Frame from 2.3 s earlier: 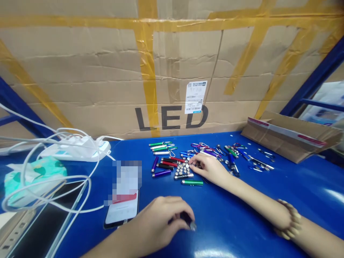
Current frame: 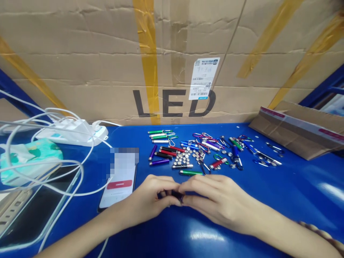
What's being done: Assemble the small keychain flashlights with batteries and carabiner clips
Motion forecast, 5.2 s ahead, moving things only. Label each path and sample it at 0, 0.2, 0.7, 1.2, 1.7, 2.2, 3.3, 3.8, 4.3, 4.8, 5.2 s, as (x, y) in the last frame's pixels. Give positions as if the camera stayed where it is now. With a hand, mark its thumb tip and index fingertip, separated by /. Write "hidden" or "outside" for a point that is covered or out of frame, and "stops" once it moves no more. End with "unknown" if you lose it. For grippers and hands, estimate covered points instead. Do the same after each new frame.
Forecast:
purple flashlight body: (173, 194) (172, 190) (174, 191) (175, 197) (173, 193) (172, 191) (170, 186) stops
silver button battery: hidden hidden hidden hidden hidden (189, 158) (180, 185) hidden hidden hidden hidden
silver button battery: hidden hidden hidden hidden hidden hidden hidden hidden hidden (191, 161) (182, 185)
left hand: (181, 200)/(183, 205) (179, 196)/(183, 197) (180, 196)/(185, 197) (182, 201)/(190, 207) (179, 197)/(186, 201) (178, 196)/(185, 199) (180, 194)/(182, 192) stops
right hand: (186, 200)/(182, 200) (190, 177)/(190, 173) (190, 158)/(187, 157) (190, 160)/(180, 158) (190, 160)/(185, 156) (191, 159)/(189, 158) (189, 192)/(182, 189) (199, 159)/(192, 159) (191, 163)/(188, 161) (193, 163)/(193, 163) (188, 189)/(185, 187)

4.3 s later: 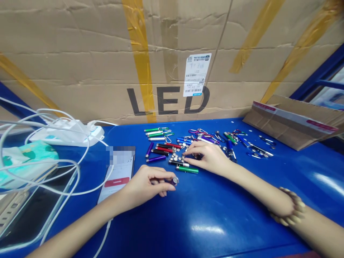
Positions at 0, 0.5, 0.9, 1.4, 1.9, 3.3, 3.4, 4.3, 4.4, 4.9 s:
silver flashlight end cap: hidden hidden hidden hidden hidden (193, 151) (192, 152) (180, 178) (180, 178) (181, 181)
silver button battery: hidden (186, 156) (176, 179) hidden hidden hidden hidden hidden hidden hidden
left hand: (176, 188)/(178, 186) (176, 188)/(178, 185) (176, 187)/(179, 185) (176, 188)/(180, 186) (176, 185)/(178, 186) (176, 185)/(179, 184) (177, 185)/(179, 184) (174, 181)/(180, 186) (174, 181)/(181, 184) (169, 184)/(179, 186)
right hand: (186, 158)/(184, 156) (188, 157)/(188, 158) (182, 182)/(179, 180) (181, 186)/(177, 184) (218, 143)/(214, 142) (195, 154)/(194, 153) (194, 154)/(194, 153) (182, 176)/(183, 178) (182, 176)/(183, 179) (177, 183)/(184, 184)

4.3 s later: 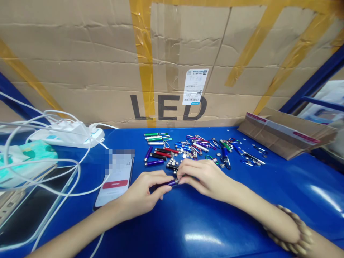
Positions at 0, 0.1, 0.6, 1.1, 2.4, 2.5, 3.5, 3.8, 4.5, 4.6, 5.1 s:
purple flashlight body: (168, 184) (167, 184) (171, 186) (169, 182) (165, 174) (164, 173) (163, 172) (164, 172) (154, 169) (152, 179) (147, 177)
purple carabiner clip: hidden hidden hidden hidden hidden hidden hidden (217, 149) (184, 177) (180, 188) (173, 176)
silver flashlight end cap: (177, 181) (177, 181) (178, 184) (178, 178) (172, 168) (172, 168) (171, 166) (171, 166) (156, 163) (151, 167) (146, 165)
left hand: (171, 184)/(176, 190) (171, 184)/(178, 188) (167, 187)/(175, 189) (171, 183)/(181, 181) (169, 177)/(171, 178) (169, 176)/(171, 177) (169, 173)/(170, 176) (171, 174)/(171, 176) (164, 166)/(160, 175) (170, 176)/(159, 178) (165, 173)/(151, 174)
right hand: (179, 179)/(180, 181) (179, 180)/(180, 182) (174, 186)/(181, 187) (176, 177)/(173, 170) (207, 146)/(206, 142) (208, 146)/(207, 142) (221, 153)/(216, 145) (215, 150)/(215, 148) (177, 173)/(169, 168) (173, 182)/(164, 179) (175, 171)/(166, 178)

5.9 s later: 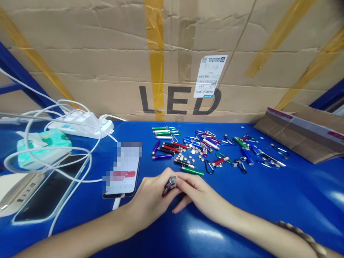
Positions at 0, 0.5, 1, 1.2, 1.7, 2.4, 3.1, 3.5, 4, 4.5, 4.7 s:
purple flashlight body: (167, 189) (155, 173) (149, 169) (149, 176) (152, 179) (154, 188) (154, 177) (152, 174) (155, 178) (158, 190) (159, 190)
purple carabiner clip: (179, 174) (176, 175) (177, 168) (179, 172) (177, 178) (182, 176) (179, 175) (179, 178) (180, 181) (179, 184) (180, 184)
silver flashlight end cap: (172, 182) (158, 165) (148, 156) (150, 168) (153, 171) (154, 181) (157, 170) (153, 167) (156, 172) (161, 187) (162, 188)
left hand: (176, 187)/(171, 190) (173, 171)/(169, 170) (172, 166)/(160, 169) (171, 172)/(155, 179) (169, 174)/(157, 183) (173, 181)/(162, 191) (176, 174)/(163, 179) (175, 175)/(157, 176) (176, 178)/(162, 183) (174, 184)/(174, 190) (175, 185)/(176, 189)
right hand: (170, 179)/(164, 190) (174, 172)/(173, 183) (180, 173)/(171, 170) (180, 173)/(172, 164) (181, 179)/(170, 180) (180, 172)/(168, 168) (178, 172)/(179, 186) (176, 182)/(173, 197) (180, 180)/(180, 198) (179, 181)/(171, 188) (177, 182)/(171, 192)

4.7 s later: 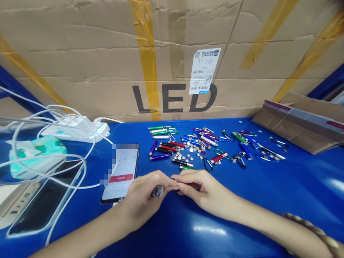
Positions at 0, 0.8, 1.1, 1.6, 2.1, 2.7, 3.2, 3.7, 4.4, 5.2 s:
purple flashlight body: (156, 193) (165, 187) (174, 189) (173, 190) (156, 168) (173, 158) (172, 127) (165, 127) (156, 125) (156, 125)
purple carabiner clip: (177, 186) (183, 172) (180, 180) (178, 180) (169, 166) (187, 156) (191, 128) (179, 126) (168, 125) (168, 125)
silver flashlight body: (209, 140) (209, 140) (209, 140) (209, 140) (209, 140) (209, 140) (209, 140) (209, 140) (210, 138) (157, 163)
silver flashlight end cap: (159, 191) (170, 178) (178, 184) (177, 184) (161, 161) (180, 155) (182, 125) hidden hidden hidden
left hand: (172, 187)/(173, 192) (179, 189)/(170, 193) (178, 189)/(180, 191) (175, 189)/(179, 193) (163, 164)/(161, 172) (183, 158)/(185, 157) (185, 129)/(185, 124) unknown
right hand: (175, 183)/(170, 194) (189, 169)/(179, 169) (192, 177)/(178, 176) (189, 178)/(174, 175) (192, 163)/(177, 164) (191, 160)/(179, 155) (198, 138)/(193, 133) (217, 125)/(215, 121) (210, 139)/(208, 136) (192, 159)/(188, 157)

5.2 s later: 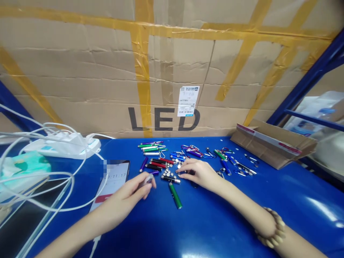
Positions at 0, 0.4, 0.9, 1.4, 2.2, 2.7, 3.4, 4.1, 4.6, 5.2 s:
silver flashlight body: (147, 179) (153, 182) (154, 192) (155, 193) (158, 194) (160, 198) (160, 200) (157, 204) (159, 202) (156, 193)
silver button battery: hidden hidden hidden hidden hidden (220, 148) (171, 196) (164, 200) hidden hidden
left hand: (154, 181)/(155, 181) (157, 181)/(157, 191) (163, 187)/(159, 189) (164, 184)/(160, 188) (166, 198)/(162, 195) (166, 203)/(164, 201) (166, 204)/(167, 208) (169, 205)/(169, 214) (168, 205)/(171, 209) (163, 195)/(167, 196)
right hand: (180, 176)/(176, 173) (180, 175)/(178, 176) (184, 175)/(180, 170) (186, 168)/(182, 165) (207, 144)/(202, 140) (219, 150)/(216, 147) (174, 196)/(171, 193) (176, 207)/(160, 198) (183, 167)/(178, 164) (180, 168)/(179, 168)

